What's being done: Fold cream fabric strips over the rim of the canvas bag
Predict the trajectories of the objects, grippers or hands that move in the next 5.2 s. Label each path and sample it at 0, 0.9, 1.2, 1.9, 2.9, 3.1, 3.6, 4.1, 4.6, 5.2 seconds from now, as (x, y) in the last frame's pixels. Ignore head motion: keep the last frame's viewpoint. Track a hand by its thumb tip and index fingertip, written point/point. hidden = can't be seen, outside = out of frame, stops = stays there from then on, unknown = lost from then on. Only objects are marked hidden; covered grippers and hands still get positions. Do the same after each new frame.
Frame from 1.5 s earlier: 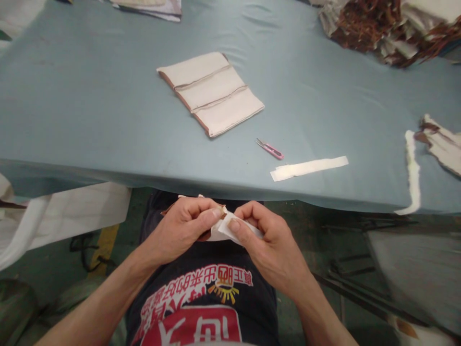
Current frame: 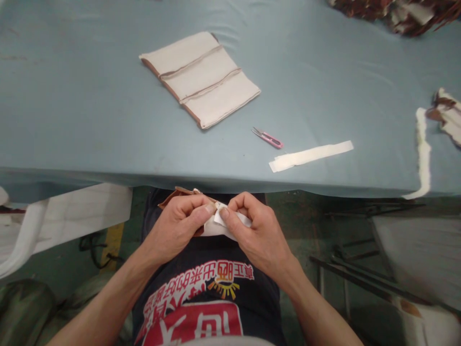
cream canvas bag with brown lining: (214, 221) (219, 216) (219, 220) (212, 226) (213, 223) (208, 237) (193, 260) (189, 245) (194, 235) (206, 239)
left hand: (217, 207)/(209, 227) (216, 214)/(220, 219) (213, 216)/(219, 223) (215, 209)/(214, 225) (207, 198)/(205, 215) (206, 202)/(202, 221) (180, 205)/(161, 235) (185, 203)/(155, 225) (183, 196)/(194, 199) (190, 213)/(205, 208)
right hand: (223, 210)/(231, 220) (221, 209)/(229, 217) (218, 211)/(229, 220) (216, 215)/(225, 222) (267, 232)/(268, 236) (252, 240)/(256, 204) (165, 243)/(194, 207) (178, 230)/(207, 208) (198, 199)/(206, 206) (197, 207)/(210, 212)

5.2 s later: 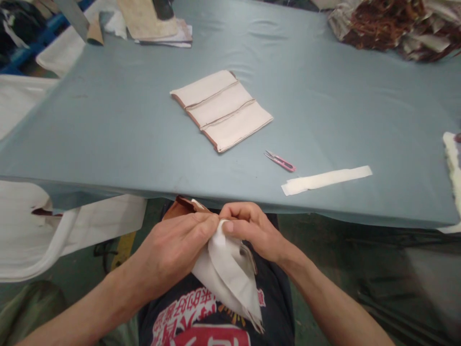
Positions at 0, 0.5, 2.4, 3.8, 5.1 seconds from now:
cream canvas bag with brown lining: (222, 263) (223, 268) (230, 280) (229, 280) (228, 289)
left hand: (208, 236)/(221, 232) (208, 232)/(221, 225) (216, 309)/outside (249, 239)/(235, 241) (240, 233)/(229, 243)
right hand: (216, 232)/(226, 235) (214, 223)/(238, 236) (248, 278)/(253, 244) (248, 253)/(270, 243) (257, 231)/(262, 239)

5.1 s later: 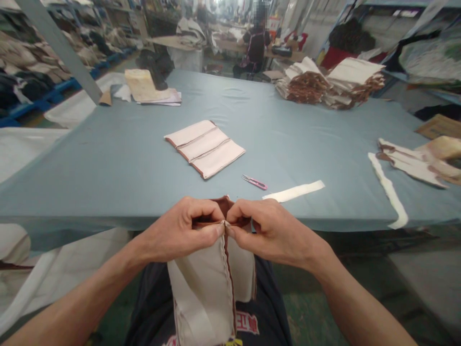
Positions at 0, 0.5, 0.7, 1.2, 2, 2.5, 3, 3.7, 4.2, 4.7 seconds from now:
cream canvas bag with brown lining: (212, 271) (211, 270) (210, 268) (206, 263) (208, 261) (207, 259) (207, 262) (217, 257) (215, 251) (219, 262)
left hand: (219, 230)/(213, 239) (222, 226)/(212, 239) (217, 228)/(213, 238) (208, 215)/(204, 229) (200, 226)/(212, 229) (202, 229)/(203, 237) (217, 229)/(201, 242) (184, 223)/(161, 251) (184, 215)/(187, 219) (225, 227)/(217, 236)
right hand: (231, 227)/(235, 232) (226, 227)/(232, 233) (225, 227)/(230, 233) (225, 223)/(225, 226) (214, 220)/(215, 228) (225, 231)/(224, 239) (226, 231)/(222, 239) (234, 224)/(247, 228) (222, 228)/(240, 232) (222, 232)/(237, 238)

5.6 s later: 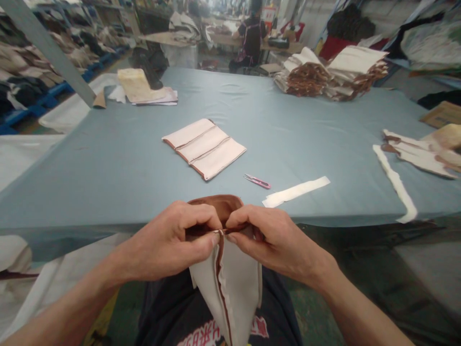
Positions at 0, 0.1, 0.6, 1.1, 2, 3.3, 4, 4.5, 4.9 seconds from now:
cream canvas bag with brown lining: (226, 274) (225, 274) (220, 278) (220, 286) (228, 286) (223, 273) (214, 279) (223, 278) (215, 275)
left hand: (212, 233)/(212, 248) (207, 234)/(210, 246) (203, 239)/(208, 251) (205, 248)/(206, 258) (209, 237)/(203, 251) (213, 233)/(206, 248) (219, 247)/(195, 257) (218, 247)/(189, 266) (194, 247)/(175, 268)
right hand: (232, 228)/(230, 235) (231, 230)/(226, 234) (228, 236)/(222, 243) (228, 242)/(222, 247) (231, 237)/(231, 236) (233, 240)/(230, 249) (222, 244)/(219, 255) (224, 240)/(242, 247) (231, 235)/(240, 235)

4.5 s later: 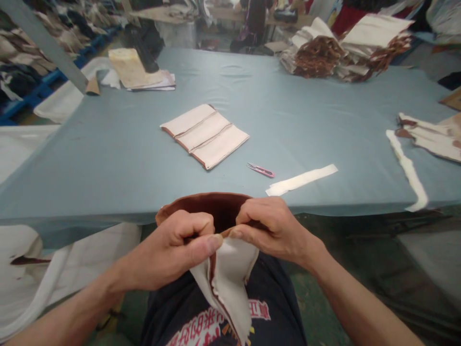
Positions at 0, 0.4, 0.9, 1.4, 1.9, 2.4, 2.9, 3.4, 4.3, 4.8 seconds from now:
cream canvas bag with brown lining: (225, 267) (216, 265) (214, 268) (209, 270) (211, 272) (208, 275) (206, 275) stops
left hand: (220, 237)/(190, 256) (193, 237)/(175, 258) (192, 233)/(190, 224) (222, 235)/(221, 243) (211, 230)/(217, 239) (205, 226)/(210, 234) (202, 227)/(209, 233) (198, 221)/(198, 235) (201, 225)/(195, 244) (206, 233)/(203, 243)
right hand: (226, 229)/(244, 236) (233, 224)/(243, 224) (224, 245)/(244, 245) (226, 230)/(236, 236) (230, 229)/(235, 235) (227, 223)/(231, 228) (223, 228)/(232, 234) (222, 231)/(227, 238) (223, 234)/(224, 241) (217, 235)/(226, 244)

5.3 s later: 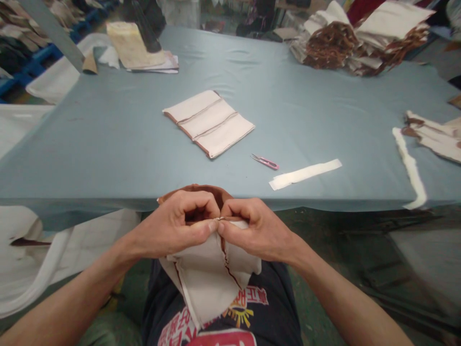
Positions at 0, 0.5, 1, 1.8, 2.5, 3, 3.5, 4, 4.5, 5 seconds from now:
cream canvas bag with brown lining: (210, 259) (210, 259) (211, 259) (210, 250) (213, 247) (218, 247) (221, 245) (221, 244) (222, 240) (220, 227)
left hand: (214, 224)/(207, 233) (203, 222)/(206, 232) (206, 222)/(204, 237) (210, 202)/(199, 218) (215, 206)/(215, 216) (215, 203)/(218, 213) (212, 205)/(213, 219) (217, 206)/(219, 208) (221, 202)/(214, 211) (220, 194)/(219, 205)
right hand: (220, 230)/(234, 235) (221, 227)/(231, 232) (225, 232)/(227, 233) (217, 207)/(223, 212) (232, 207)/(240, 216) (234, 211)/(238, 215) (222, 221)/(231, 224) (235, 211)/(241, 215) (239, 202)/(240, 204) (231, 189)/(240, 194)

